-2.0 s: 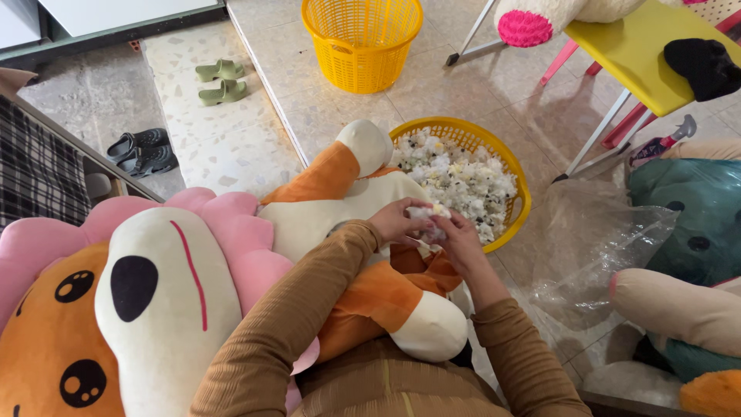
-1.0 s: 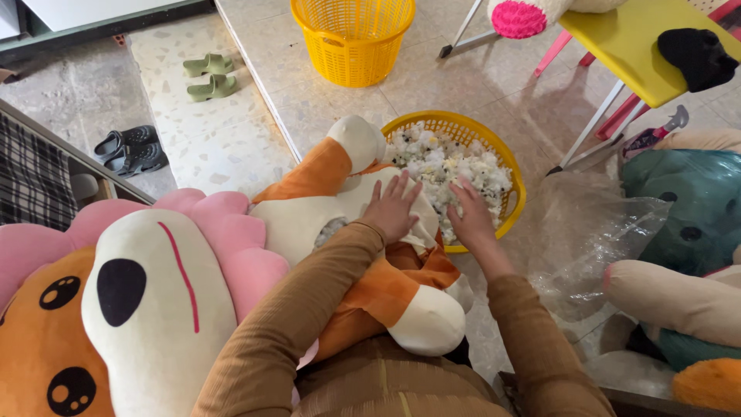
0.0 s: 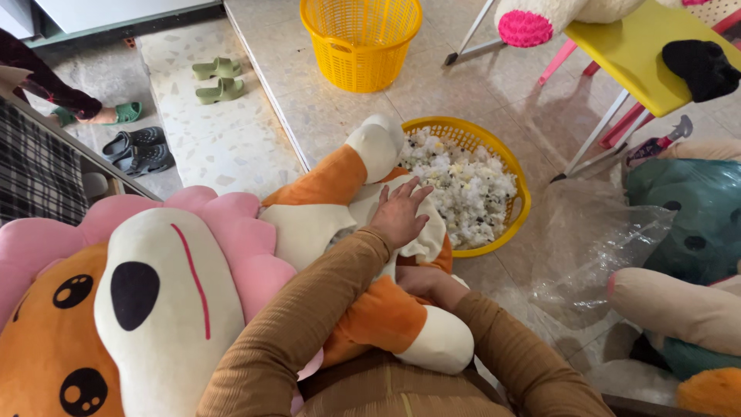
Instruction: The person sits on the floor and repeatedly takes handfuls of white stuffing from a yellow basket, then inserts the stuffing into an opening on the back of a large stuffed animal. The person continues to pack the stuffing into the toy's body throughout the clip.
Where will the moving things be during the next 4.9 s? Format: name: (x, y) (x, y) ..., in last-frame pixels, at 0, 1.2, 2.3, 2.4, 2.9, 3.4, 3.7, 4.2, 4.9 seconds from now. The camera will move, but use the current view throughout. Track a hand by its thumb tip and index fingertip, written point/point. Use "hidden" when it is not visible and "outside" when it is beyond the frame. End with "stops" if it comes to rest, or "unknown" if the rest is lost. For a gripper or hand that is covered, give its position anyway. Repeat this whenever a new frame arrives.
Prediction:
clump of white stuffing: hidden (459, 185) (463, 199) (458, 206) (495, 210) hidden hidden hidden hidden
left hand: (426, 220)/(429, 187) (447, 189)/(445, 179) (438, 197)/(432, 186) (446, 203)/(438, 201) (425, 194)/(410, 180) (447, 166)/(437, 161) (426, 182)/(424, 177) (427, 224)/(428, 210) (428, 210)/(429, 198)
right hand: (383, 295)/(369, 283) (462, 200)/(465, 188) (476, 204)/(480, 204) (469, 208)/(469, 206) (486, 212)/(484, 208) (477, 196)/(483, 181) (404, 270)/(392, 269) (380, 288)/(370, 283) (395, 268)/(394, 258)

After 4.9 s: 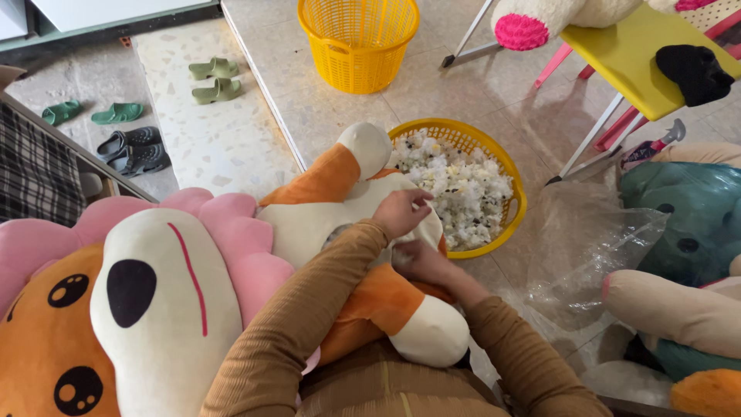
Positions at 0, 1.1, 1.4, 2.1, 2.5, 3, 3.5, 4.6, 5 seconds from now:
clump of white stuffing: (401, 257) (455, 201) (494, 192) (457, 192) hidden hidden hidden hidden hidden
clump of white stuffing: hidden hidden hidden hidden hidden hidden hidden (446, 202) (465, 148)
left hand: (429, 210)/(430, 198) (432, 196)/(433, 192) (439, 155)/(432, 151) (451, 192)/(449, 184) (458, 167)/(437, 135) (423, 191)/(425, 171) (408, 202)/(409, 183) (437, 217)/(433, 192) (425, 210)/(419, 191)
right hand: (396, 268)/(395, 257) (472, 203)/(472, 193) (496, 193)/(499, 188) (466, 201)/(465, 189) (474, 186)/(495, 156) (420, 261)/(409, 255) (388, 284)/(384, 280) (448, 212)/(446, 200) (466, 159)/(477, 141)

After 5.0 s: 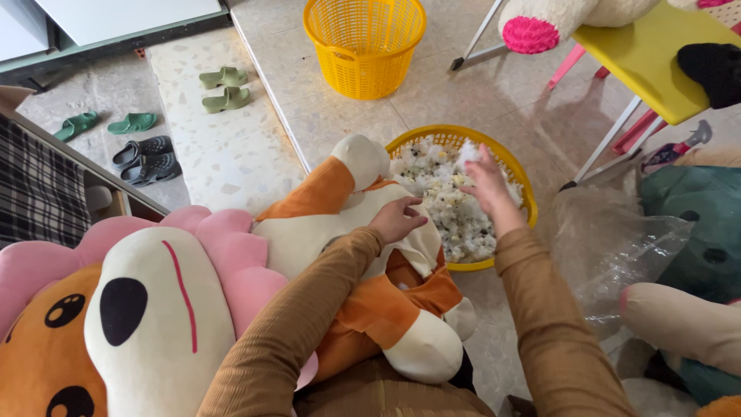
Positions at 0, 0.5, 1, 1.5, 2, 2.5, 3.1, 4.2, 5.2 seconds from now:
clump of white stuffing: hidden hidden hidden (399, 277) (394, 260) (404, 255) (484, 172) hidden hidden
left hand: (424, 221)/(420, 200) (394, 249)/(391, 239) (418, 246)/(415, 239) (422, 232)/(418, 222) (400, 268)/(409, 231) (392, 283)/(394, 237) (400, 240)/(408, 219) (438, 165)/(425, 153) (421, 242)/(433, 214)
right hand: (470, 166)/(482, 148) (421, 248)/(408, 250) (384, 290)/(384, 286) (398, 266)/(397, 260) (407, 258)/(400, 236) (395, 267)/(393, 245) (482, 181)/(489, 170) (486, 178)/(497, 163) (417, 244)/(421, 218)

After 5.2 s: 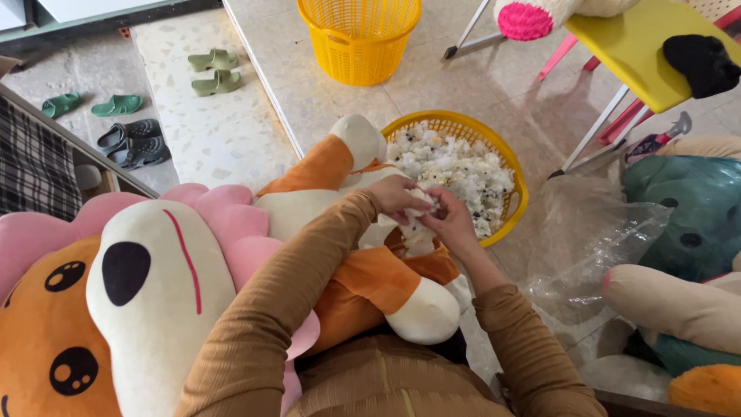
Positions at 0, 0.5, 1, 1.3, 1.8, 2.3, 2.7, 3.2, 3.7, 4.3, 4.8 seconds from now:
clump of white stuffing: (421, 205) (417, 199) (394, 176) (423, 183) (429, 201) (448, 162) hidden hidden hidden hidden hidden
left hand: (424, 214)/(434, 188) (407, 190)/(409, 182) (399, 173)/(396, 162) (422, 187)/(425, 176) (421, 202)/(420, 193) (444, 169)/(428, 143) (391, 195)/(388, 192) (396, 195)/(392, 187) (396, 200)/(391, 190) (377, 211)/(363, 205) (385, 208)/(371, 200)
right hand: (420, 217)/(424, 192) (421, 214)/(424, 198) (480, 168)/(496, 159) (435, 195)/(437, 173) (439, 200)/(439, 192) (473, 172)/(478, 157) (376, 252)/(372, 245) (404, 216)/(403, 193) (461, 157)/(488, 133) (444, 171)/(461, 169) (436, 206)/(450, 186)

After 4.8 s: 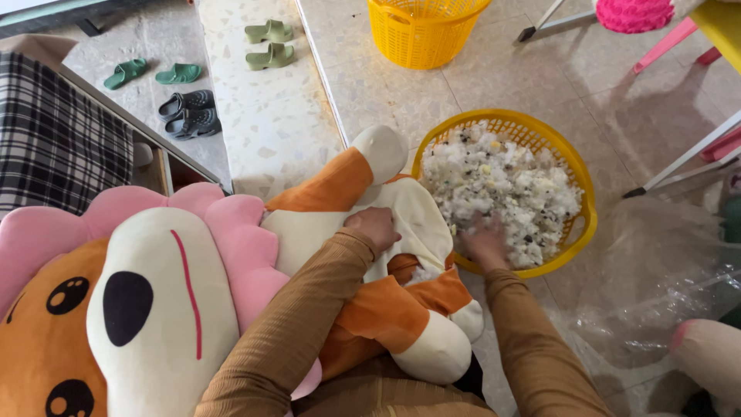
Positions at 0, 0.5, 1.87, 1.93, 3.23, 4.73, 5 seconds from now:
large orange lion plush with pink mane: (235, 292) (226, 293) (239, 287) (239, 288) (232, 270) (230, 293) (229, 290)
left hand: (399, 240)/(387, 227) (411, 220)/(406, 207) (431, 256)/(428, 251) (432, 255)/(430, 250) (500, 188)/(490, 177) (409, 254)/(410, 237) (411, 257)/(420, 250)
right hand: (461, 234)/(480, 213) (426, 286)/(416, 280) (406, 264)/(401, 261) (399, 270)/(394, 268) (527, 204)/(536, 192) (384, 283)/(384, 271) (430, 284)/(430, 266)

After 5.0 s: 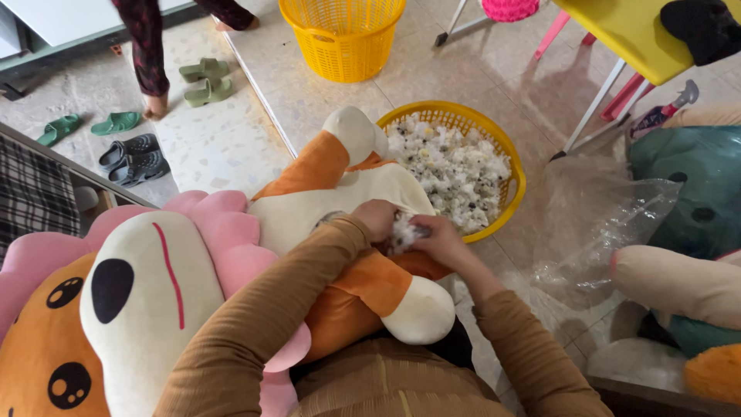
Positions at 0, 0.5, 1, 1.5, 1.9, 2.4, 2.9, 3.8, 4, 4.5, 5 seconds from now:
clump of white stuffing: (403, 233) (480, 148) hidden hidden hidden hidden hidden hidden hidden hidden hidden
clump of white stuffing: hidden hidden hidden hidden (408, 222) (460, 172) hidden hidden hidden hidden hidden
clump of white stuffing: hidden hidden hidden hidden hidden hidden hidden hidden (411, 232) (476, 155) hidden
left hand: (389, 226)/(396, 219) (394, 238)/(391, 235) (400, 247)/(406, 240) (382, 246)/(380, 235) (392, 225)/(390, 215) (456, 180)/(455, 160) (396, 197)/(395, 197) (391, 192)/(390, 185) (399, 187)/(398, 180) (411, 205)/(408, 182) (397, 221)/(396, 212)
right hand: (410, 242)/(407, 228) (479, 161)/(483, 145) (425, 210)/(415, 207) (410, 247)/(401, 236) (417, 230)/(412, 204) (461, 185)/(460, 176) (421, 226)/(412, 225) (382, 238)/(381, 237) (406, 224)/(400, 221) (459, 169)/(470, 150) (381, 268)/(376, 261)

